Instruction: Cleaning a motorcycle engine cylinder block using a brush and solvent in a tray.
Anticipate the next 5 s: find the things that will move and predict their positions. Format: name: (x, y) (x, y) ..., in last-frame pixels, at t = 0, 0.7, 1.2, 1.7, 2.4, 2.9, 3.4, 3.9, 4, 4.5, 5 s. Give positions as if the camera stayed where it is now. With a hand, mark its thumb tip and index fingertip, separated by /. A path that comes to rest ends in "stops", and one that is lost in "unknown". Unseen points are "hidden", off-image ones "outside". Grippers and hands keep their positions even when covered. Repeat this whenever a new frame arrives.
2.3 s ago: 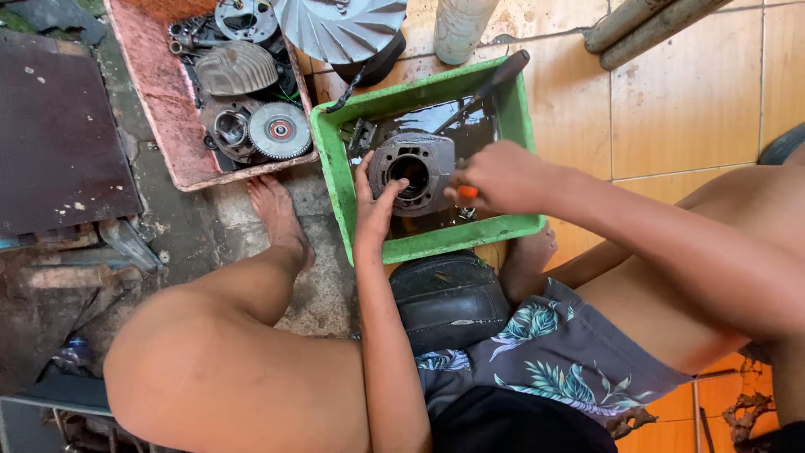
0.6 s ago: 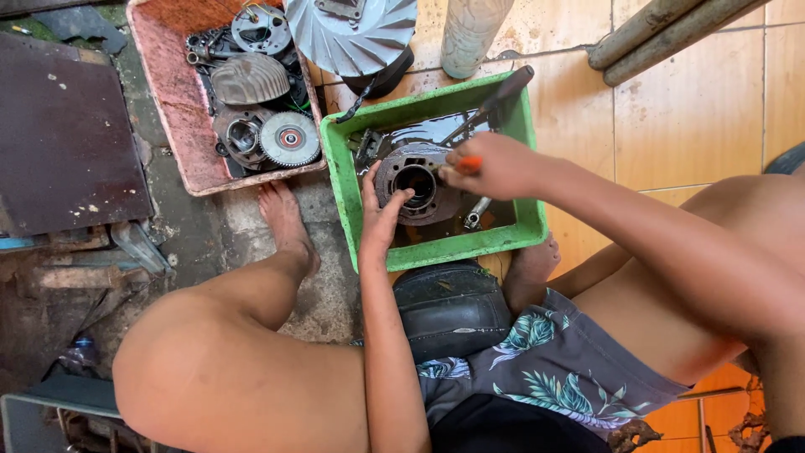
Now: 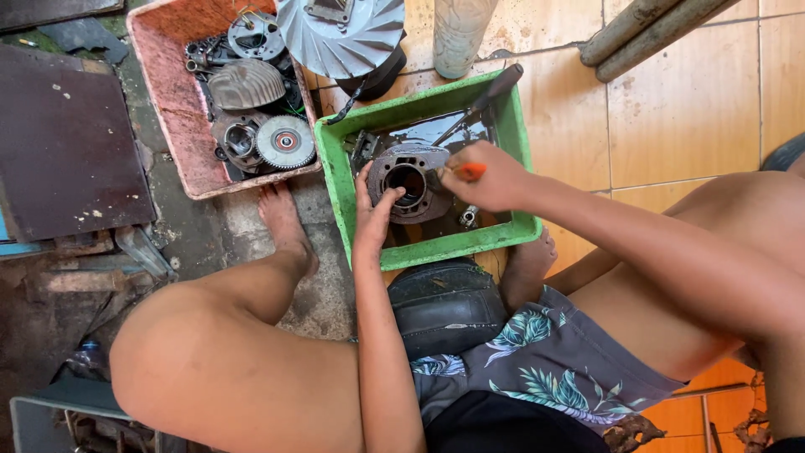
orange-handled paintbrush: (455, 174) (454, 198) (463, 156) (458, 198) (469, 166) (466, 191) (495, 123) (493, 119) (496, 113) (493, 123) (490, 113)
right hand: (444, 181)/(465, 191) (441, 215)/(468, 213) (455, 158)/(467, 154) (461, 214)/(474, 214) (464, 174)/(484, 175) (462, 210)/(481, 216) (483, 131)/(490, 140) (477, 120)/(479, 137) (484, 111)/(487, 124) (483, 114)/(492, 133) (479, 105)/(485, 121)

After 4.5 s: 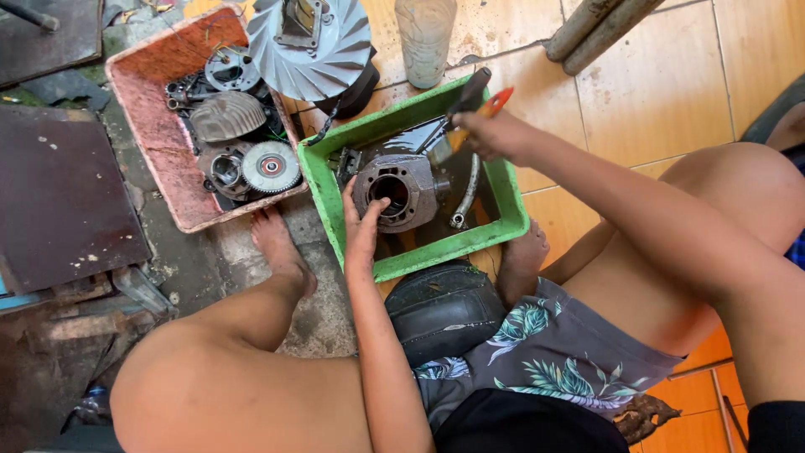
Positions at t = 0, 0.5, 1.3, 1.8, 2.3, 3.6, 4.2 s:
orange-handled paintbrush: (468, 126) (463, 117) (458, 181) (459, 199) (458, 220) (464, 269) (461, 233)
right hand: (458, 119)/(469, 136) (452, 111)/(460, 126) (445, 189)/(468, 196) (453, 202)/(463, 197) (450, 218)/(461, 213) (455, 278)/(455, 265) (470, 230)/(451, 227)

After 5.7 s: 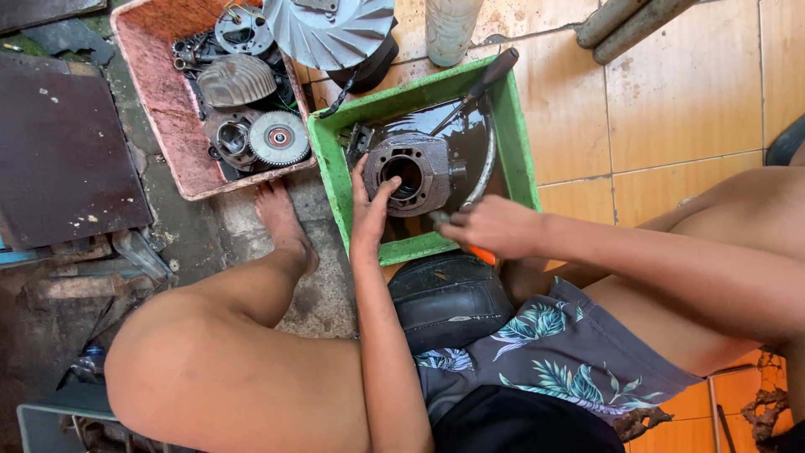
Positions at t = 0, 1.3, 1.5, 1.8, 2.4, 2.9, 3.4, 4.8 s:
finned metal engine cylinder block: (409, 175) (407, 175) (408, 173) (408, 174) (409, 182) (409, 179) (394, 182) (395, 170)
orange-handled paintbrush: (462, 238) (418, 122) (440, 112) (485, 149) (473, 156) (476, 163) (447, 161) (428, 195)
left hand: (398, 178)/(368, 153) (396, 186)/(368, 160) (393, 178)/(367, 160) (403, 178)/(362, 157) (383, 188)/(366, 170) (387, 188)/(381, 185) (345, 180)/(365, 186) (359, 158)/(371, 163)
right hand: (465, 237)/(452, 234) (418, 134)/(429, 134) (436, 116)/(463, 113) (455, 143)/(470, 161) (429, 165)/(452, 166) (433, 169)/(451, 171) (404, 174)/(437, 169) (384, 200)/(408, 179)

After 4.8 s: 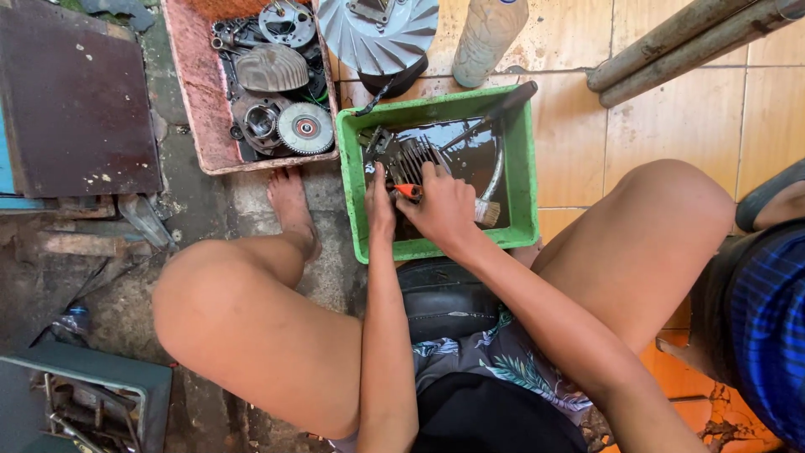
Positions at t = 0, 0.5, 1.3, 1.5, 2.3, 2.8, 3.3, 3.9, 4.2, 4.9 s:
finned metal engine cylinder block: (414, 174) (411, 171) (426, 185) (422, 188) (426, 187) (424, 186) (422, 193) (417, 175) (412, 172) (430, 194)
orange-handled paintbrush: (443, 200) (441, 189) (380, 132) (371, 132) (380, 161) (375, 113) (367, 131) (375, 143) (380, 142) (389, 147)
left hand: (382, 159)/(388, 165) (384, 171)/(388, 180) (379, 171)/(373, 179) (378, 169)/(373, 176) (379, 171)/(374, 179) (380, 166)/(377, 172) (379, 161)/(373, 170) (374, 160)/(382, 160) (376, 170)/(377, 160) (393, 175)/(395, 180)
right hand: (401, 199)/(427, 183) (410, 187)/(430, 184) (366, 138)/(381, 128) (359, 135)/(374, 124) (351, 145)/(370, 146) (364, 106)/(378, 115) (358, 128)/(373, 126) (362, 162)/(376, 148) (365, 152)/(374, 158) (372, 146)/(398, 148)

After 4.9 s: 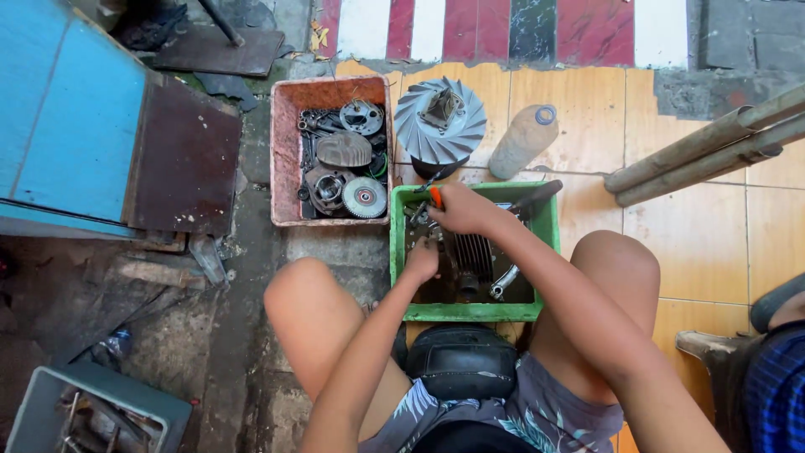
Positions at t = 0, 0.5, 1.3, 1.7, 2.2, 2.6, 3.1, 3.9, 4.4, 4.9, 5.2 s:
finned metal engine cylinder block: (465, 259) (461, 261) (460, 254) (463, 256) (462, 258) (462, 255) (462, 255) (462, 233) (461, 246) (463, 262) (462, 262)
orange-handled paintbrush: (440, 214) (437, 201) (444, 203) (445, 209) (445, 213) (444, 194) (448, 191) (427, 246) (427, 269) (445, 217) (443, 212)
left hand: (436, 239)/(435, 244) (434, 230)/(434, 238) (443, 224)/(441, 237) (435, 225)/(440, 228) (433, 234)/(442, 231) (432, 226)/(437, 234) (437, 223)/(438, 245) (438, 238)/(438, 248) (443, 234)/(431, 245) (446, 229)/(443, 244) (441, 230)/(443, 241)
right hand: (426, 211)/(447, 216) (429, 198)/(442, 200) (430, 209)/(443, 212) (434, 207)/(446, 217) (438, 226)/(451, 210) (423, 184)/(454, 187) (438, 197)/(455, 200) (427, 252)/(429, 248) (428, 272)/(426, 274) (443, 226)/(439, 230) (438, 218)/(453, 217)

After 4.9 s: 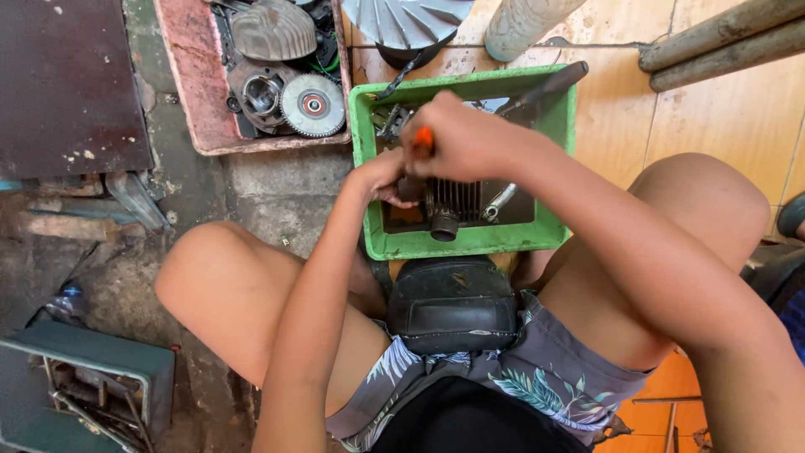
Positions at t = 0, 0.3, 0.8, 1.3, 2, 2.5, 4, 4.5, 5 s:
finned metal engine cylinder block: (450, 195) (448, 195) (449, 193) (447, 161) (449, 177) (450, 177) (446, 201) (443, 181) (447, 195)
orange-handled paintbrush: (421, 152) (418, 143) (433, 134) (453, 215) (490, 242) (499, 241) (439, 174) (444, 123) (430, 133)
left hand: (427, 153)/(423, 172) (420, 155)/(423, 167) (414, 149)/(418, 163) (417, 152)/(416, 167) (429, 161)/(415, 176) (429, 164)/(415, 176) (426, 157)/(413, 171) (410, 144)/(408, 170) (430, 143)/(413, 171)
right hand: (420, 165)/(413, 171) (411, 151)/(434, 150) (429, 137)/(437, 138) (462, 225)/(457, 226) (471, 249)/(466, 248) (482, 248)/(480, 250) (434, 185)/(449, 180) (439, 138)/(469, 135) (422, 161)/(448, 160)

